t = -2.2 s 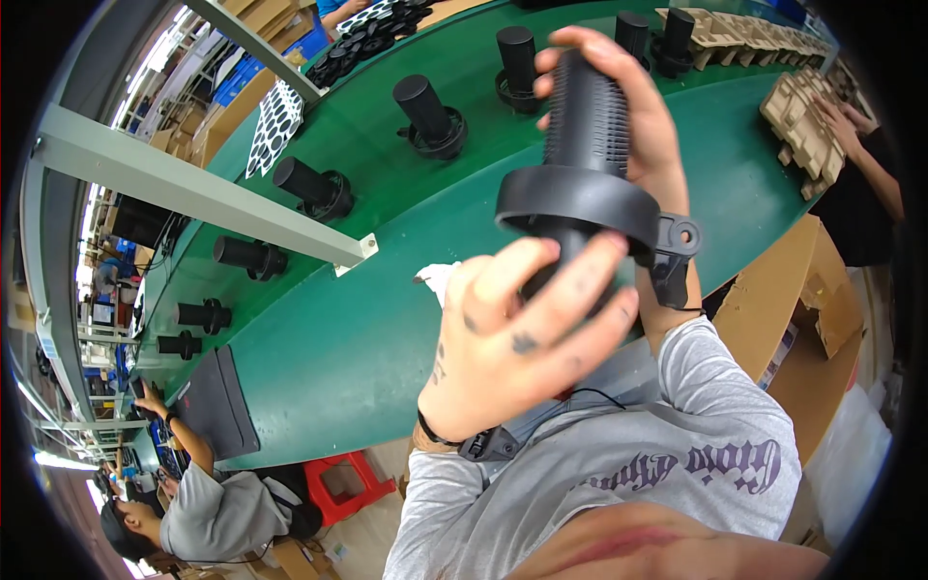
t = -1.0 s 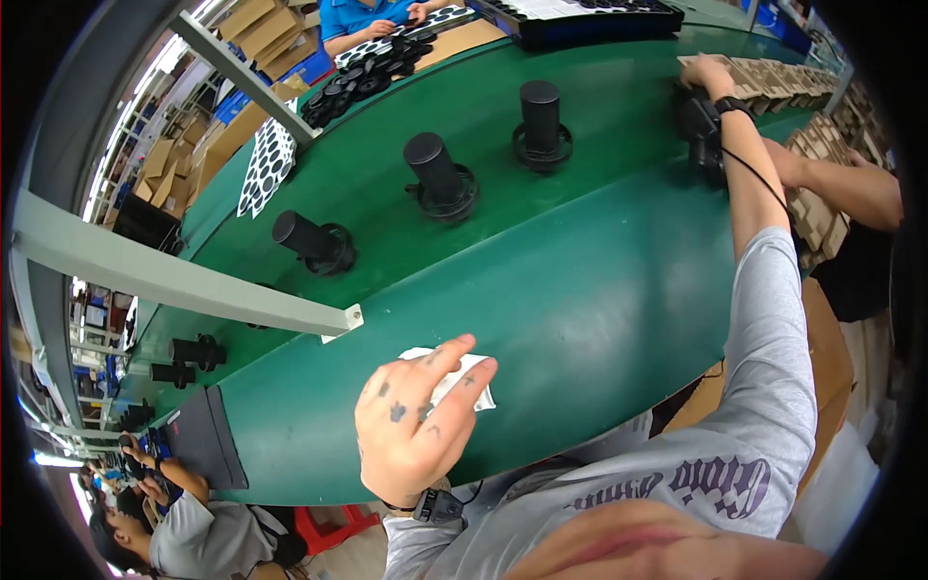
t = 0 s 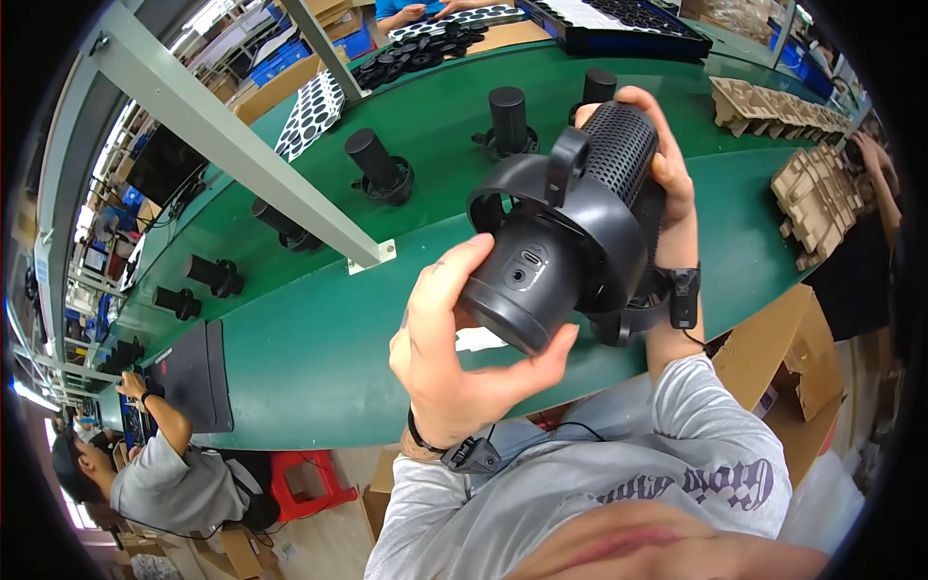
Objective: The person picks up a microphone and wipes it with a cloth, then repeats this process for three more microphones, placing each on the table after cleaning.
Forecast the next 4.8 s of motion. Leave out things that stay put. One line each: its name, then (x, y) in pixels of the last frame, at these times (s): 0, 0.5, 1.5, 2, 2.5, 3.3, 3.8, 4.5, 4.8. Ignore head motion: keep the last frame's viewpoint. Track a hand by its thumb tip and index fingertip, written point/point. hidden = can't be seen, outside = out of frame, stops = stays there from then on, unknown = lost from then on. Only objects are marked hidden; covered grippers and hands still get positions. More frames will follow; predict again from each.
black microphone with ring mount: (632, 275) (649, 276) (648, 216) (634, 202) (606, 221) (597, 239) (601, 251) (636, 178) (720, 199)
black microphone with ring mount: (568, 217) (596, 221) (587, 236) (653, 89) (639, 90) (603, 99) (606, 101) (646, 104) (709, 134)
left hand: (572, 331)/(469, 227) (559, 329)/(551, 264) (585, 353)/(599, 365) (603, 314)/(527, 204) (606, 325)/(531, 245) (570, 338)/(603, 311) (582, 355)/(627, 366) (568, 352)/(589, 347) (520, 363)/(531, 329)
right hand: (662, 162)/(610, 88) (669, 132)/(605, 96) (664, 151)/(575, 100) (704, 111)/(654, 100) (678, 109)/(632, 92) (674, 108)/(611, 98) (659, 102)/(600, 102) (733, 119)/(711, 92) (717, 128)/(733, 102)

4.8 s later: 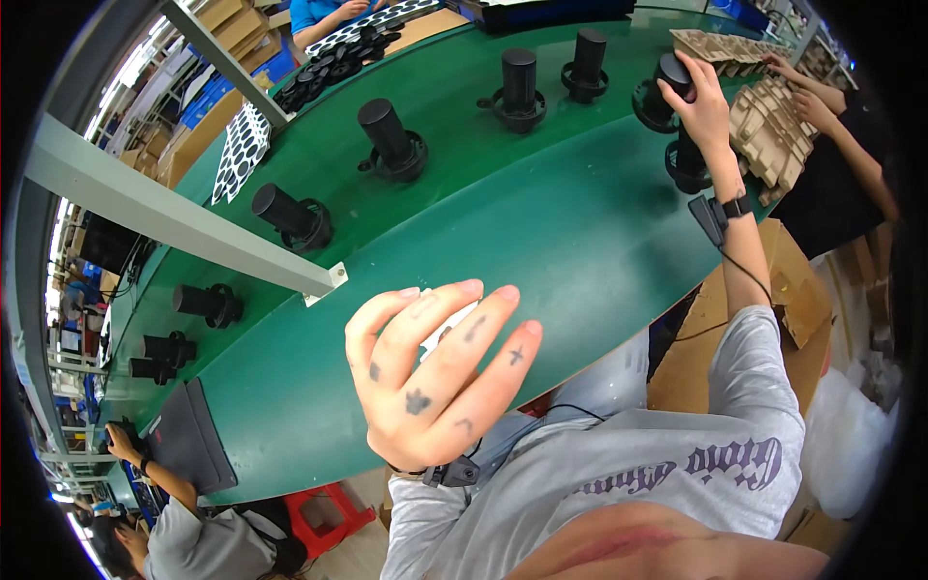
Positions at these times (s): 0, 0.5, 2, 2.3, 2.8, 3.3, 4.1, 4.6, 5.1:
black microphone with ring mount: (687, 159) (714, 186) (714, 186) (714, 186) hidden hidden hidden hidden hidden
black microphone with ring mount: (664, 93) (695, 126) (695, 126) (695, 126) hidden hidden hidden hidden hidden
black microphone with ring mount: (586, 67) (586, 67) (585, 127) (525, 199) (479, 411) (482, 411) (471, 433) (425, 289) (389, 332)
black microphone with ring mount: (518, 90) (518, 90) (518, 92) (403, 166) (424, 307) (444, 290) (444, 304) (215, 246) (219, 250)
left hand: (515, 358)/(519, 323) (512, 363)/(516, 327) (433, 431)/(423, 397) (358, 357)/(324, 316) (472, 392)/(341, 340) (446, 401)/(380, 381) (457, 430)/(473, 465) (455, 371)/(357, 293) (451, 383)/(351, 324)
right hand: (665, 80)/(677, 53) (694, 89)/(706, 69) (552, 79)/(522, 41) (529, 112)/(516, 54) (538, 188)/(454, 115) (522, 159)/(432, 125) (531, 178)/(420, 121) (588, 80)/(501, 76) (580, 77)/(486, 73)

